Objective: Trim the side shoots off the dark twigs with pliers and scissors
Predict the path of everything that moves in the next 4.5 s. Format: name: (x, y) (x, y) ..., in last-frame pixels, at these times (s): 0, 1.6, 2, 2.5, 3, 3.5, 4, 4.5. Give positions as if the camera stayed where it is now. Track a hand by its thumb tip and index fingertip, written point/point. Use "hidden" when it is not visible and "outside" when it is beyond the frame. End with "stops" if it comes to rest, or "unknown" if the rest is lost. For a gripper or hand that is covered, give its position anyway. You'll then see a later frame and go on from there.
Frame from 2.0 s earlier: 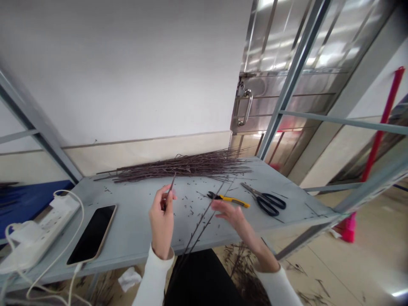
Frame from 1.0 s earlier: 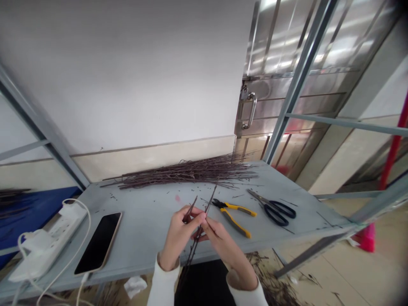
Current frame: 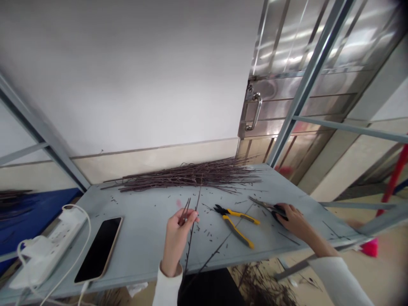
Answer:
dark branching twig bunch: (190, 238) (185, 248) (187, 244) (189, 247) (170, 258) (184, 243) (194, 242) (182, 242)
black-handled scissors: (273, 209) (228, 212) (227, 204) (235, 212) (222, 205) (224, 208) (222, 209) (263, 197)
left hand: (197, 212)/(196, 215) (195, 216)/(201, 220) (191, 217)/(198, 210) (198, 217)/(205, 222) (196, 217)/(199, 223) (197, 209)/(203, 212) (195, 215)/(200, 204) (189, 209)/(192, 207)
right hand: (278, 213)/(276, 209) (221, 220)/(233, 212) (224, 206)/(235, 205) (228, 210)/(244, 209) (218, 206)/(234, 198) (220, 206)/(235, 201) (219, 205)/(241, 199) (258, 196)/(269, 195)

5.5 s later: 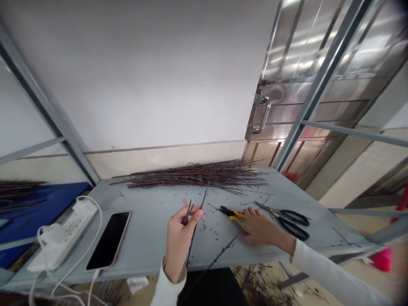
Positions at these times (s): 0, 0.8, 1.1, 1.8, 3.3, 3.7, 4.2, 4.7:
dark branching twig bunch: (192, 238) (187, 237) (187, 238) (188, 239) (183, 235) (186, 237) (181, 236) (175, 248)
yellow-handled pliers: (238, 218) (222, 198) (220, 198) (219, 197) (216, 213) (217, 214) (219, 205) (221, 219)
left hand: (201, 210)/(201, 212) (197, 210)/(200, 212) (200, 211)/(203, 214) (199, 212)/(203, 213) (191, 208)/(194, 209) (199, 211)/(202, 218) (197, 211)/(197, 221) (198, 210)/(195, 220)
right hand: (246, 236)/(241, 218) (230, 211)/(223, 201) (227, 208)/(220, 201) (223, 204)/(222, 200) (221, 230)/(217, 222) (220, 227)/(215, 218) (222, 210)/(220, 202) (227, 240)/(223, 229)

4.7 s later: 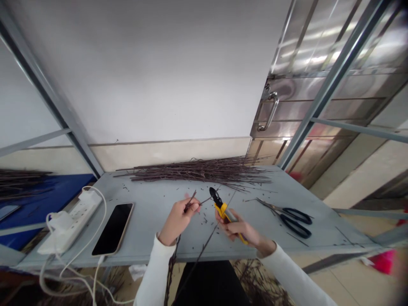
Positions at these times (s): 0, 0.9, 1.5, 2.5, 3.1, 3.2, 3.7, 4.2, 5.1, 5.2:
dark branching twig bunch: (177, 238) (184, 237) (184, 239) (190, 239) (187, 240) (186, 240) (186, 240) (186, 241) (186, 245) (185, 245)
yellow-handled pliers: (224, 212) (223, 194) (226, 205) (227, 204) (230, 199) (230, 199) (231, 215) (229, 223) (230, 211) (231, 212)
left hand: (200, 203)/(197, 213) (208, 205)/(201, 216) (207, 211)/(202, 220) (213, 209)/(216, 218) (211, 211)/(211, 218) (210, 209)/(213, 216) (212, 210)/(215, 210) (212, 211)/(215, 212) (211, 219)/(210, 228) (210, 217)/(208, 227)
right hand: (228, 233)/(224, 223) (227, 199)/(224, 191) (229, 221)/(229, 214) (230, 215)/(227, 200) (241, 201)/(236, 196) (240, 203)/(237, 197) (237, 237)/(232, 226) (235, 247)/(228, 235) (229, 206)/(235, 203) (229, 208)/(234, 204)

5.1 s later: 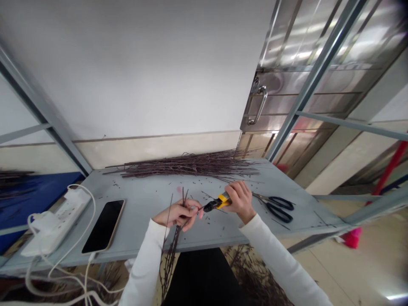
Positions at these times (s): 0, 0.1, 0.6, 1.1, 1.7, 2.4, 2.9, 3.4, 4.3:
dark branching twig bunch: (176, 237) (175, 237) (172, 236) (172, 239) (173, 241) (174, 240) (171, 239) (168, 232) (176, 232)
yellow-handled pliers: (220, 202) (221, 203) (216, 213) (215, 221) (211, 213) (209, 209) (216, 216) (325, 206) (218, 200)
left hand: (201, 210)/(199, 219) (200, 209)/(198, 218) (196, 210)/(192, 218) (193, 217)/(189, 227) (191, 222)/(187, 232) (194, 217)/(190, 225) (193, 217)/(189, 225) (187, 200)/(187, 206) (194, 194)/(197, 194)
right hand: (218, 198)/(224, 194) (218, 200)/(223, 196) (221, 233)/(219, 224) (218, 239)/(211, 224) (213, 218)/(208, 205) (215, 214)/(210, 206) (220, 222)/(218, 213) (297, 199)/(307, 200) (218, 208)/(221, 200)

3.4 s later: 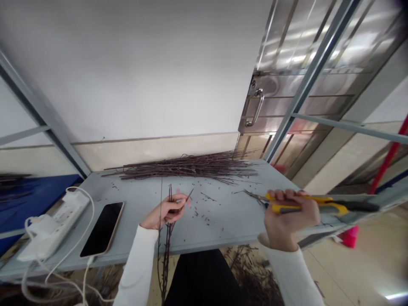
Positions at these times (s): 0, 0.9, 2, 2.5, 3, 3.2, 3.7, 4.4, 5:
dark branching twig bunch: (168, 234) (176, 234) (180, 246) (164, 254) (166, 256) (171, 251) (179, 227) (176, 217) (171, 228)
yellow-handled pliers: (322, 205) (218, 201) (222, 201) stops
left hand: (187, 201)/(187, 207) (193, 195)/(196, 195) (191, 199)/(189, 197) (169, 206)/(145, 179) (153, 233)/(133, 198) (189, 249)/(164, 205) (185, 224)/(172, 210) (184, 217)/(185, 216) (181, 225)/(184, 227)
right hand: (295, 199)/(305, 199) (217, 209)/(221, 201) (195, 233)/(189, 246) (196, 196)/(190, 207) (189, 180)/(183, 188) (188, 171)/(185, 179) (191, 167)/(187, 173) (206, 182)/(204, 188) (196, 197)/(195, 199)

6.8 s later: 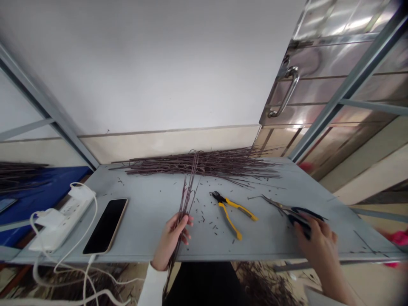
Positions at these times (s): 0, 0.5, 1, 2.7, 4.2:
dark branching twig bunch: (182, 218) (188, 212) (187, 209) (167, 220) (166, 221)
black-handled scissors: (295, 214) (294, 216) (321, 227) (229, 215) (214, 233)
left hand: (189, 216)/(192, 219) (197, 211)/(195, 204) (195, 205)/(194, 204) (177, 222)/(176, 222) (175, 226)/(172, 229)
right hand: (295, 224)/(296, 215) (302, 223)/(304, 218) (306, 228)/(318, 227) (225, 214)/(221, 228) (210, 239)/(209, 246)

